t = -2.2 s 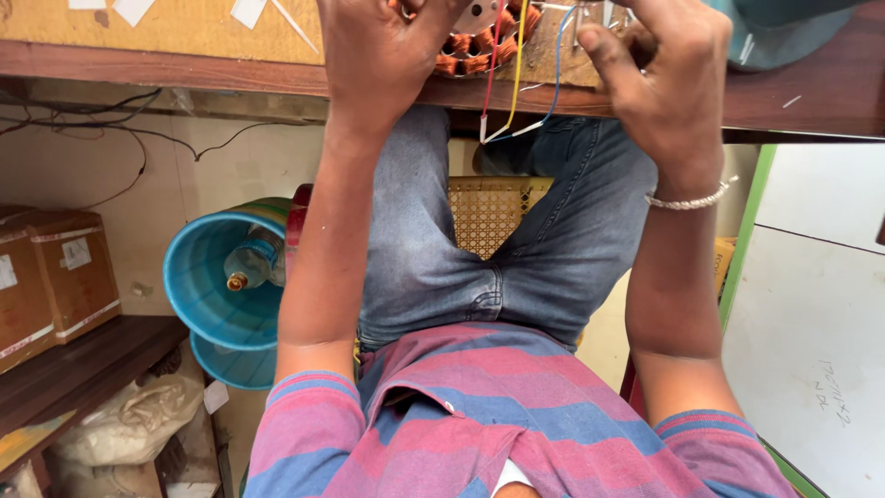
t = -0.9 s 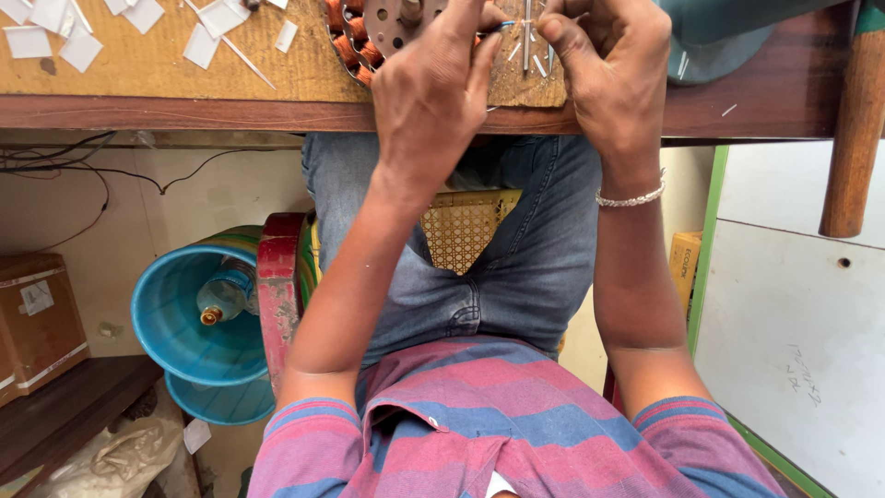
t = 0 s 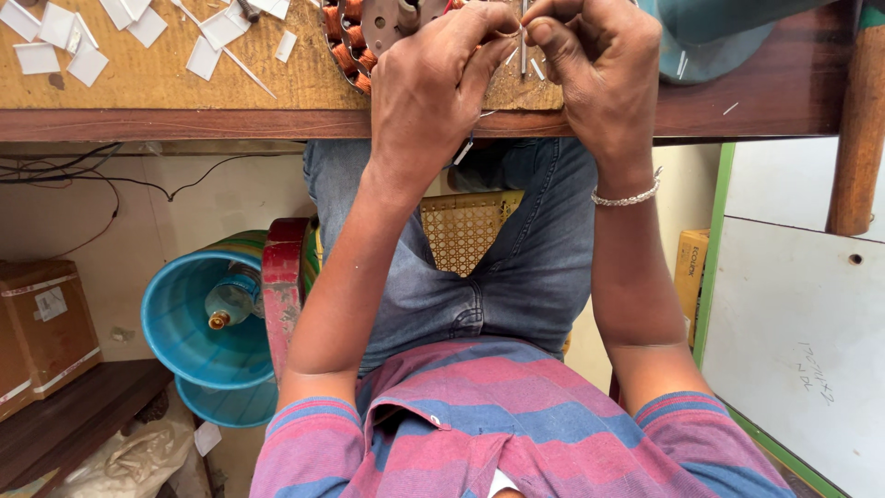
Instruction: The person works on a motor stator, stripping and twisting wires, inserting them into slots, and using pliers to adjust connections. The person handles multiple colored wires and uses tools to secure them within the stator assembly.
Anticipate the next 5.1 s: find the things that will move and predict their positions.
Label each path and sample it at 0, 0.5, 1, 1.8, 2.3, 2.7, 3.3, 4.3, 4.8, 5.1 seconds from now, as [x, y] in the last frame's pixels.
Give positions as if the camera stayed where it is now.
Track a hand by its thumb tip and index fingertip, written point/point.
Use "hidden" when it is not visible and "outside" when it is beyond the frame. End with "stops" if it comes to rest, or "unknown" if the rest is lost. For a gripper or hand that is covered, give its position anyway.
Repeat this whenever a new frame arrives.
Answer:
red, yellow and blue lead wires: [495, 36] [479, 29] [483, 59] [475, 71] [482, 68] [481, 68] [485, 62] [477, 43] [491, 33] [491, 23]
left hand: [510, 41]/[506, 23] [501, 43]/[493, 26] [506, 61]/[505, 45] [502, 67]/[501, 39] [505, 61]/[505, 42] [514, 70]/[506, 49] [506, 65]/[507, 38] [508, 50]/[499, 29] [521, 34]/[506, 16] [527, 38]/[509, 17]
right hand: [526, 20]/[533, 17] [526, 59]/[544, 52] [517, 27]/[524, 17] [535, 53]/[539, 52] [529, 26]/[545, 38] [516, 15]/[520, 17] [524, 39]/[526, 32] [528, 6]/[532, 4] [561, 32]/[552, 13] [535, 32]/[535, 25]

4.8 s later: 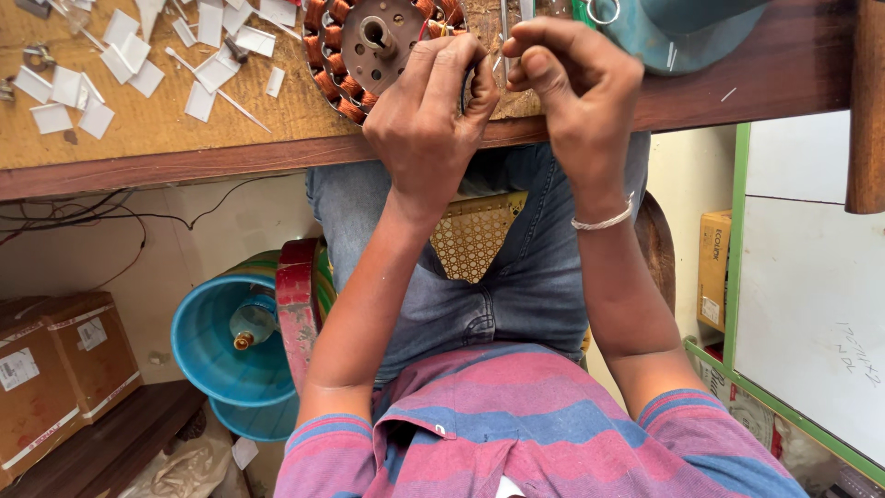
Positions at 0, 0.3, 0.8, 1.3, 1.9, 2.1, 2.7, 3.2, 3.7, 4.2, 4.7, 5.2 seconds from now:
red, yellow and blue lead wires: [459, 58] [460, 47] [463, 43] [450, 34] [454, 33] [456, 33] [459, 34] [448, 38] [449, 35] [448, 36] [452, 41] [456, 34]
left hand: [489, 55]/[471, 41] [495, 58]/[474, 41] [497, 61]/[479, 41] [492, 56]/[475, 40] [496, 59]/[480, 38] [500, 59]/[481, 41] [489, 60]/[477, 42] [479, 70]/[475, 42] [480, 68]/[474, 43] [479, 75]/[476, 42] stops
right hand: [528, 50]/[519, 30] [505, 50]/[505, 42] [512, 61]/[514, 58] [536, 50]/[525, 46] [530, 52]/[523, 12] [515, 42]/[517, 26] [495, 57]/[505, 32] [514, 54]/[512, 70] [490, 61]/[503, 54] [490, 64]/[502, 50] [500, 80]/[511, 59] [512, 75]/[515, 58]

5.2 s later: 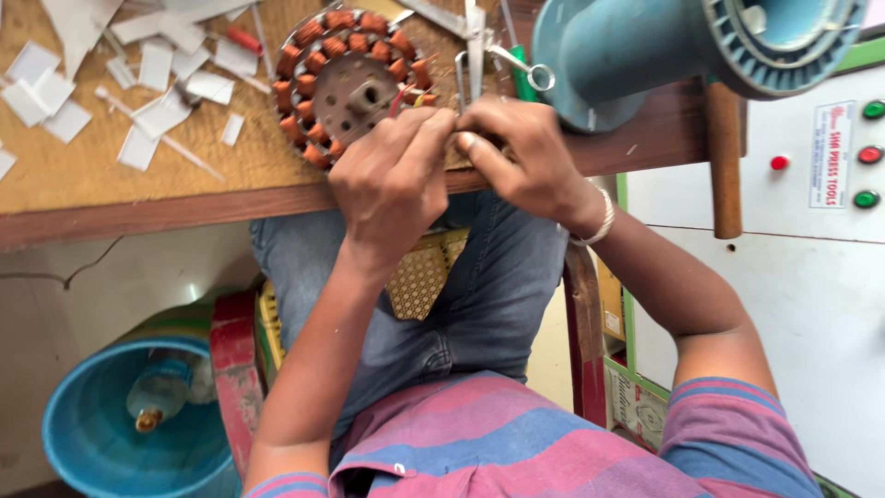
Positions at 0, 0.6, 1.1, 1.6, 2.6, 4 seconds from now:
left hand: [437, 138]/[445, 109] [438, 133]/[435, 118] [439, 145]/[449, 123] [441, 143]/[440, 121] [447, 139]/[443, 134] [457, 140]/[453, 127]
right hand: [467, 136]/[469, 122] [468, 142]/[456, 124] [473, 136]/[470, 154] [473, 142]/[462, 130] [475, 145]/[464, 133] [490, 45]/outside

